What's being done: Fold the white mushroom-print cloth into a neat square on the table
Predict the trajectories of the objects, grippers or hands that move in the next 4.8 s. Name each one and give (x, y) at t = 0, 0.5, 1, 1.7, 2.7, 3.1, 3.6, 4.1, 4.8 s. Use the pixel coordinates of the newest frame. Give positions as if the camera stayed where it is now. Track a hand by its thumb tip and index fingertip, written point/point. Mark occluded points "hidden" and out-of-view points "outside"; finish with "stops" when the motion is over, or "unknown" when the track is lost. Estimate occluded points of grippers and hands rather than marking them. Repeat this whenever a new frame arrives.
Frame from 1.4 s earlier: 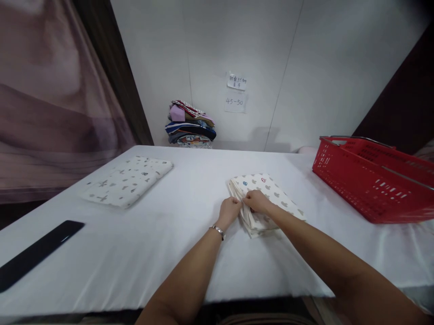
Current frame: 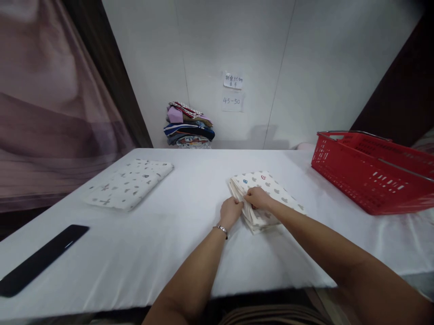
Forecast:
left hand: (241, 203)/(239, 206) (242, 202)/(243, 205) (239, 204)/(237, 197) (238, 203)/(239, 206) (235, 188)/(232, 188) (231, 180)/(231, 175) (232, 181)/(236, 178) (230, 181)/(230, 179) (231, 181)/(231, 182)
right hand: (247, 198)/(248, 203) (245, 198)/(248, 203) (242, 205)/(246, 204) (244, 204)/(244, 201) (252, 238)/(244, 220) (256, 236)/(246, 216) (257, 237)/(245, 220) stops

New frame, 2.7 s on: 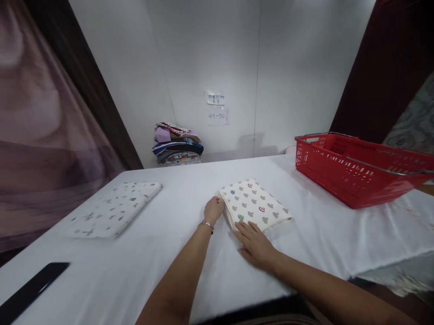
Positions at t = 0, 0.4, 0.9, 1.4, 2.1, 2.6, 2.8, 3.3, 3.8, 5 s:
left hand: (223, 201)/(221, 201) (220, 193)/(219, 187) (221, 194)/(225, 191) (219, 195)/(218, 192) (219, 194)/(220, 195) (219, 194)/(220, 196) (219, 194)/(220, 196) (219, 193)/(221, 194) (219, 192)/(221, 185) (218, 194)/(221, 193)

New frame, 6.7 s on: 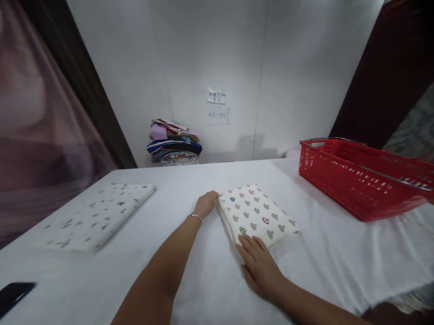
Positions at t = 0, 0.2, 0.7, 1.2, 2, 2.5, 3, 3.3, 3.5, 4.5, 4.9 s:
left hand: (213, 198)/(218, 197) (213, 198)/(218, 197) (216, 199)/(222, 198) (215, 200)/(221, 198) (222, 206)/(227, 206) (225, 209)/(228, 213) (225, 209)/(231, 207) (241, 217)/(241, 207) (241, 217)/(240, 207) (253, 232)/(245, 215) (254, 234)/(245, 216)
right hand: (248, 266)/(235, 248) (248, 265)/(235, 248) (248, 265)/(235, 248) (248, 265)/(235, 248) (244, 248)/(238, 245) (238, 231)/(239, 233) (236, 233)/(237, 235) (237, 248)/(237, 249) (253, 244)/(246, 240) (260, 212)/(259, 201) (227, 200)/(226, 190)

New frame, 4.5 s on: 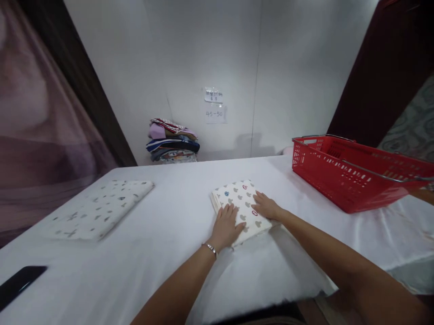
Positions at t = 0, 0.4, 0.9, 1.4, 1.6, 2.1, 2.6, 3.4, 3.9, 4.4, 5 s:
white mushroom-print cloth: (243, 209) (242, 209) (243, 211) (241, 211) (241, 211) (240, 210) (239, 209) (240, 207) (241, 207) (246, 207) (261, 202)
left hand: (244, 223)/(238, 208) (245, 224)/(238, 208) (245, 225)/(238, 209) (244, 226)/(243, 216) (243, 226)/(244, 218) (242, 226)/(244, 220) (242, 228)/(247, 220) (240, 226)/(247, 219) (241, 226)/(247, 218) (242, 226)/(247, 219) (246, 230)/(250, 223)
right hand: (252, 205)/(252, 196) (221, 194)/(221, 186) (217, 190)/(214, 189) (217, 195)/(214, 195) (217, 195)/(214, 195) (217, 196)/(212, 196) (215, 194)/(214, 189) (222, 194)/(224, 186) (237, 192)/(239, 184) (258, 199)/(264, 192) (273, 186)/(275, 180)

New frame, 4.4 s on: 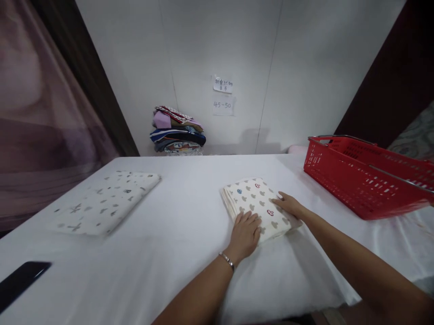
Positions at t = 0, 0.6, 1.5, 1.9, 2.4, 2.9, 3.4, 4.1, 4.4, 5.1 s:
white mushroom-print cloth: (260, 208) (273, 202) (281, 200) stops
left hand: (259, 229)/(264, 222) (264, 234)/(267, 225) (250, 197)/(253, 198) unknown
right hand: (272, 199)/(277, 192) (287, 187)/(289, 180) (271, 210)/(270, 216) (271, 211)/(268, 214) (269, 214)/(268, 216) (269, 213)/(269, 216) (269, 211)/(269, 216) (268, 211)/(270, 215) (268, 211)/(267, 211) (267, 214)/(266, 213)

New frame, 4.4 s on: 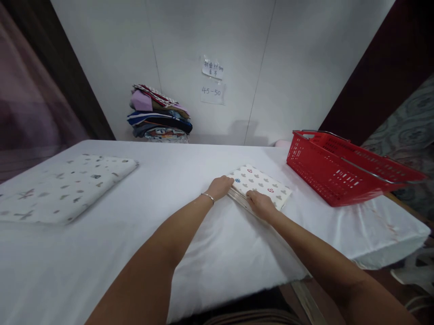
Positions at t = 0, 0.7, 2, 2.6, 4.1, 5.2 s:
left hand: (229, 184)/(230, 186) (229, 189)/(230, 192) (229, 185)/(230, 188) (236, 192)/(233, 197) (226, 186)/(229, 185) (227, 186)/(230, 187)

